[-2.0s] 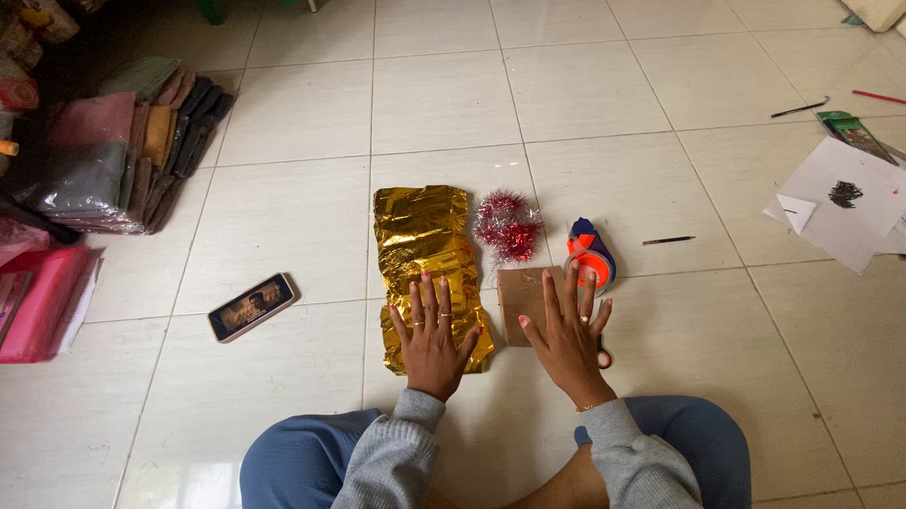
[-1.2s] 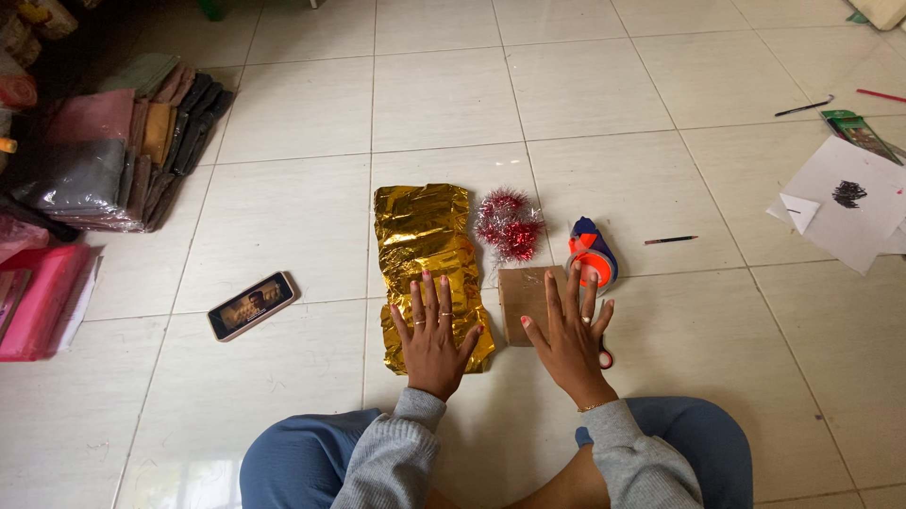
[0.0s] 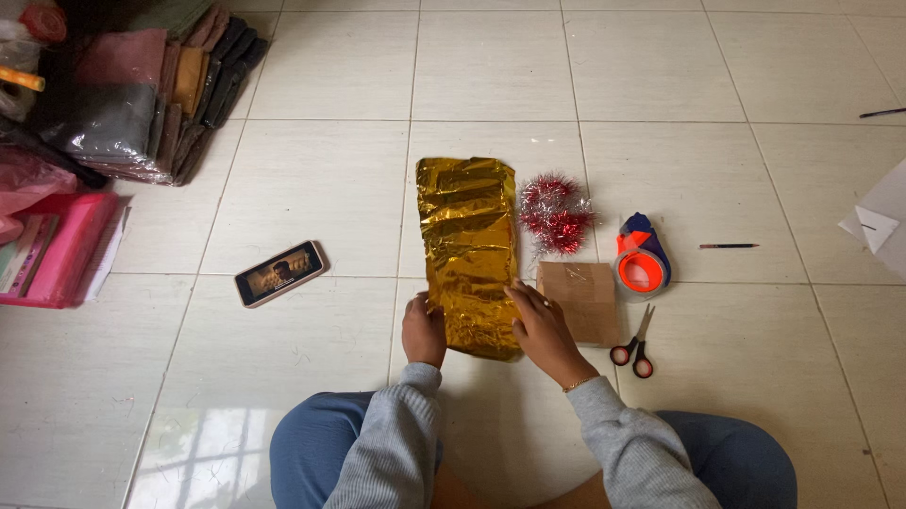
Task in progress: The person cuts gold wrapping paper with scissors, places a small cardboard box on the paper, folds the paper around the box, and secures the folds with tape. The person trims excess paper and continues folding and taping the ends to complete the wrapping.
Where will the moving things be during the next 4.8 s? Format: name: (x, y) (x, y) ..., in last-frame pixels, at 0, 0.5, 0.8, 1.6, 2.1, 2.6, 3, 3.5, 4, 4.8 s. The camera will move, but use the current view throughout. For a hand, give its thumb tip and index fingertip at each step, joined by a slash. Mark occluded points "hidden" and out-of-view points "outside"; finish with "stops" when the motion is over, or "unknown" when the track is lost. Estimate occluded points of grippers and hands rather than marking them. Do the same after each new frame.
gold wrapping paper: (470, 257) (477, 258) (478, 220) (497, 257) (482, 256) (488, 255) (494, 260) (516, 230) (577, 225) (487, 270)
black and red scissors: (637, 344) (637, 344) (637, 344) (637, 344) (652, 369) outside outside outside (710, 425) outside
left hand: (437, 306)/(428, 292) (450, 240)/(432, 198) (437, 255)/(345, 222) (457, 254)/(453, 264) (437, 259)/(438, 268) (441, 255)/(442, 245) (448, 260)/(451, 251) (489, 259)/(486, 252) (568, 294)/(556, 306) (413, 245)/(418, 258)
right hand: (515, 320)/(509, 286) (493, 217)/(493, 204) (573, 199)/(569, 188) (621, 337)/(632, 355) (619, 362)/(637, 369) (640, 344)/(625, 335) (604, 338)/(590, 324) (585, 341)/(593, 313) (559, 324)/(580, 301) (601, 387)/(599, 374)

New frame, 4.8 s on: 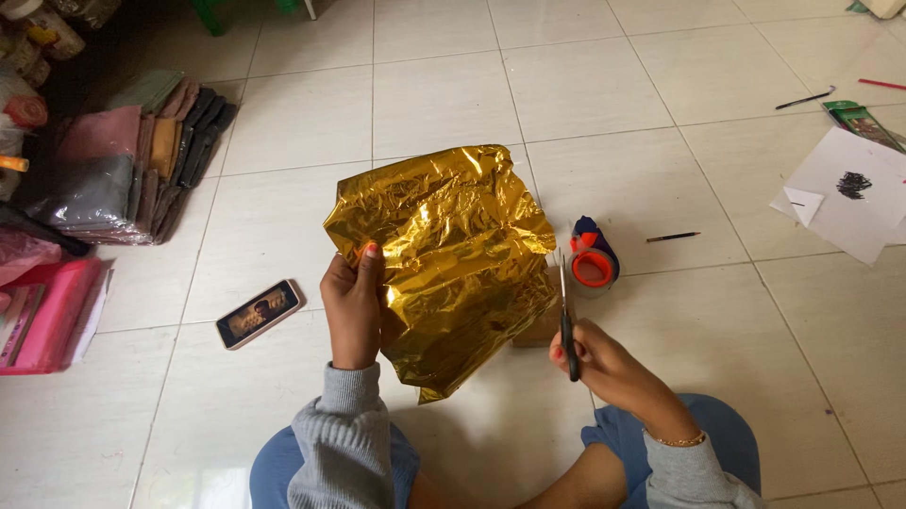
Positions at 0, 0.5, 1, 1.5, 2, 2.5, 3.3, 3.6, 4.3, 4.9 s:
gold wrapping paper: (442, 263) (445, 259) (443, 260) (442, 260) (441, 259) (443, 262) (448, 270) (438, 270) (460, 316) (443, 292)
black and red scissors: (566, 320) (562, 315) (566, 310) (570, 313) (570, 310) (572, 310) (574, 309) (590, 292) (595, 269) (596, 295)
left hand: (371, 246)/(378, 258) (370, 247)/(378, 260) (368, 249)/(374, 262) (369, 249)/(374, 261) (366, 249)/(372, 261) (368, 252)/(375, 258) (374, 257)/(382, 260) (359, 246)/(370, 243) (381, 299)/(392, 271) (380, 284)/(371, 267)
right hand: (560, 359)/(558, 348) (556, 350)/(555, 346) (561, 351)/(556, 344) (561, 353)/(561, 348) (567, 348)/(566, 347) (575, 345)/(565, 348) (572, 345)/(566, 346) (569, 329)/(569, 331) (560, 299)/(560, 296) (585, 328)/(573, 337)

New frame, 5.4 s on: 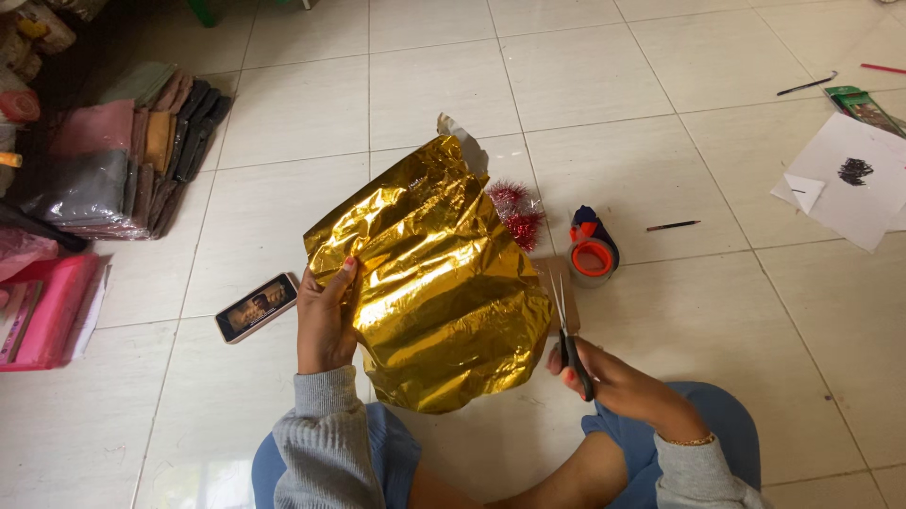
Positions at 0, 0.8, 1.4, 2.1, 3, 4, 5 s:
gold wrapping paper: (433, 279) (433, 291) (442, 299) (437, 286) (431, 274) (388, 269) (435, 323)
black and red scissors: (565, 336) (564, 335) (564, 358) (564, 351) (560, 343) (619, 316) (619, 303)
left hand: (349, 264)/(337, 252) (353, 261)/(345, 253) (362, 262)/(353, 250) (352, 254)/(345, 247) (347, 254)/(334, 240) (327, 246)/(315, 239) (494, 286)/(483, 258)
right hand: (558, 372)/(556, 372) (555, 383)/(577, 356) (556, 403)/(558, 375) (556, 383)/(565, 384) (558, 373)/(556, 376) (607, 340)/(640, 355) (611, 322)/(621, 321)

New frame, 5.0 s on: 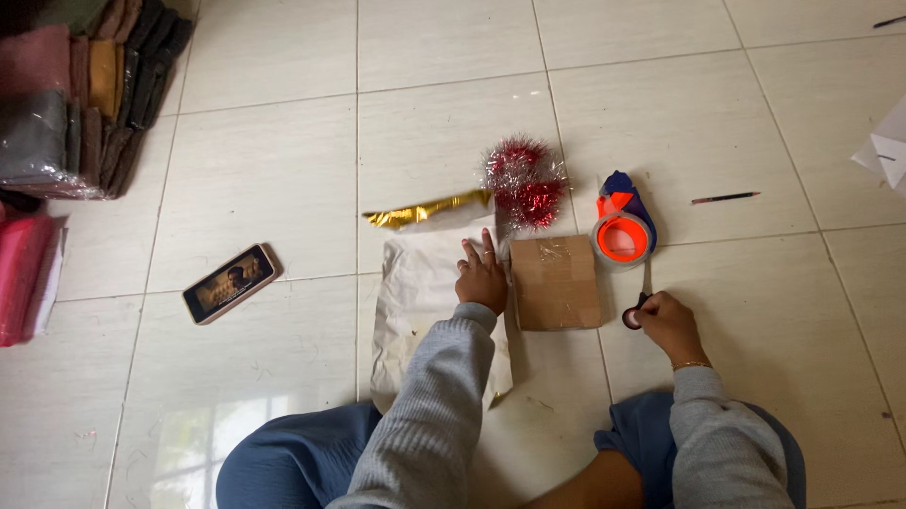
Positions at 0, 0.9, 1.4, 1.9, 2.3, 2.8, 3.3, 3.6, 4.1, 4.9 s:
gold wrapping paper: (436, 300) (435, 305) (448, 306) (457, 307) (462, 295) stops
small cardboard box: (555, 283) (555, 283) (555, 283) (578, 285) (540, 299) (494, 344) (489, 334) (493, 330) (498, 348) (498, 348)
orange and blue tape dispenser: (623, 221) (623, 221) (623, 221) (623, 221) (623, 221) (623, 221) (623, 221) (633, 222) (569, 369) (540, 448)
left hand: (501, 267)/(490, 235) (486, 358)/(461, 304) (482, 364)/(480, 323) (501, 419)/(485, 349) (498, 338)/(478, 301) (451, 321)/(457, 314) (451, 307)/(445, 301) (459, 305)/(426, 285) (475, 273)/(503, 285) (475, 323)/(482, 318)
right hand: (632, 312)/(643, 311) (503, 341)/(513, 298) (515, 380)/(506, 370) (552, 304)/(613, 270) (516, 327)/(576, 290) (527, 307)/(530, 289) (629, 250)/(656, 225) (644, 244)/(662, 228) (607, 342)/(627, 326) (585, 423)/(619, 364)

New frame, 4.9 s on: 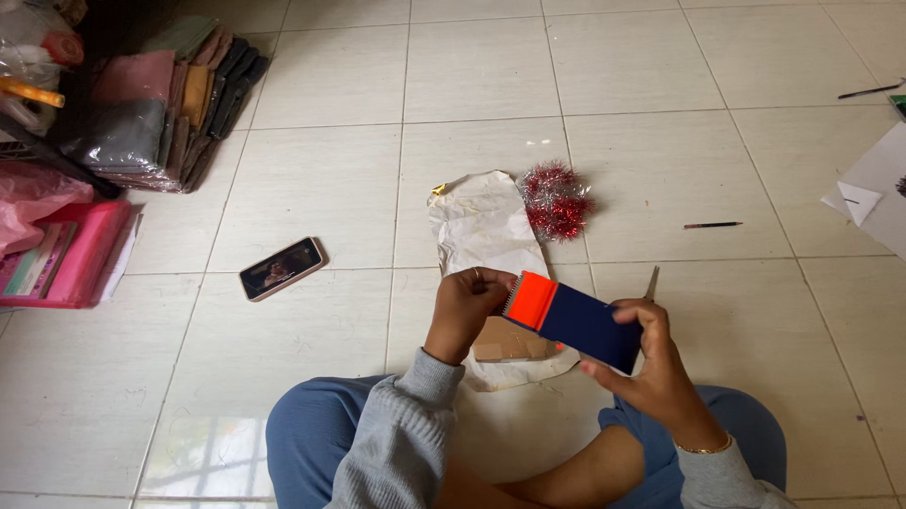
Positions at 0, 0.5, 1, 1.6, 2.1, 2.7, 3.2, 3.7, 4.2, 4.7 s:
small cardboard box: (510, 338) (510, 338) (510, 338) (510, 338) (510, 338) (510, 338) (510, 338) (511, 317) (518, 296) (521, 314)
orange and blue tape dispenser: (571, 320) (556, 318) (546, 308) (559, 296) (556, 278) (610, 258) (655, 261) stops
left hand: (507, 281)/(512, 280) (509, 257)/(508, 259) (494, 237)/(496, 239) (509, 231)/(508, 231) (523, 231)/(521, 230) (486, 152)/(476, 169) (503, 250)/(512, 240) (481, 288)/(456, 263) (499, 296)/(482, 288) (503, 317)/(482, 289)
right hand: (595, 362)/(625, 310) (564, 320)/(586, 328) (555, 312)/(590, 328) (571, 298)/(601, 316) (564, 265)/(596, 293) (627, 247)/(646, 263) (559, 256)/(555, 259) (556, 274)/(558, 270) (545, 299)/(573, 270) (546, 305)/(575, 282)

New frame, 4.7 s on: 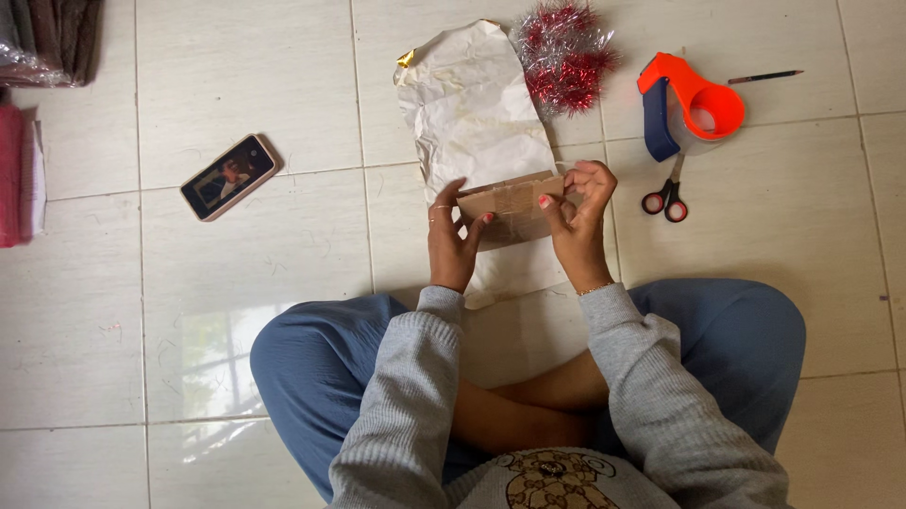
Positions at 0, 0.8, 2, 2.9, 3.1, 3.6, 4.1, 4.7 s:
gold wrapping paper: (486, 158) (486, 158) (486, 158) (486, 158) (486, 158) (489, 150) (449, 153) (455, 189)
small cardboard box: (512, 209) (512, 224) (513, 231) (529, 215) (513, 217) (509, 221) (520, 173) (510, 161)
left hand: (489, 217)/(461, 184) (492, 224)/(485, 205) (519, 271)/(501, 211) (459, 249)/(459, 215) (446, 230)/(455, 194) (500, 274)/(467, 190) (480, 236)/(455, 201) (450, 248)/(457, 213)
right hand: (543, 198)/(580, 165) (522, 202)/(525, 200) (517, 214)/(521, 214) (550, 234)/(543, 232) (527, 237)/(528, 241) (551, 247)/(562, 217) (543, 196)/(540, 154) (512, 193)/(556, 163)

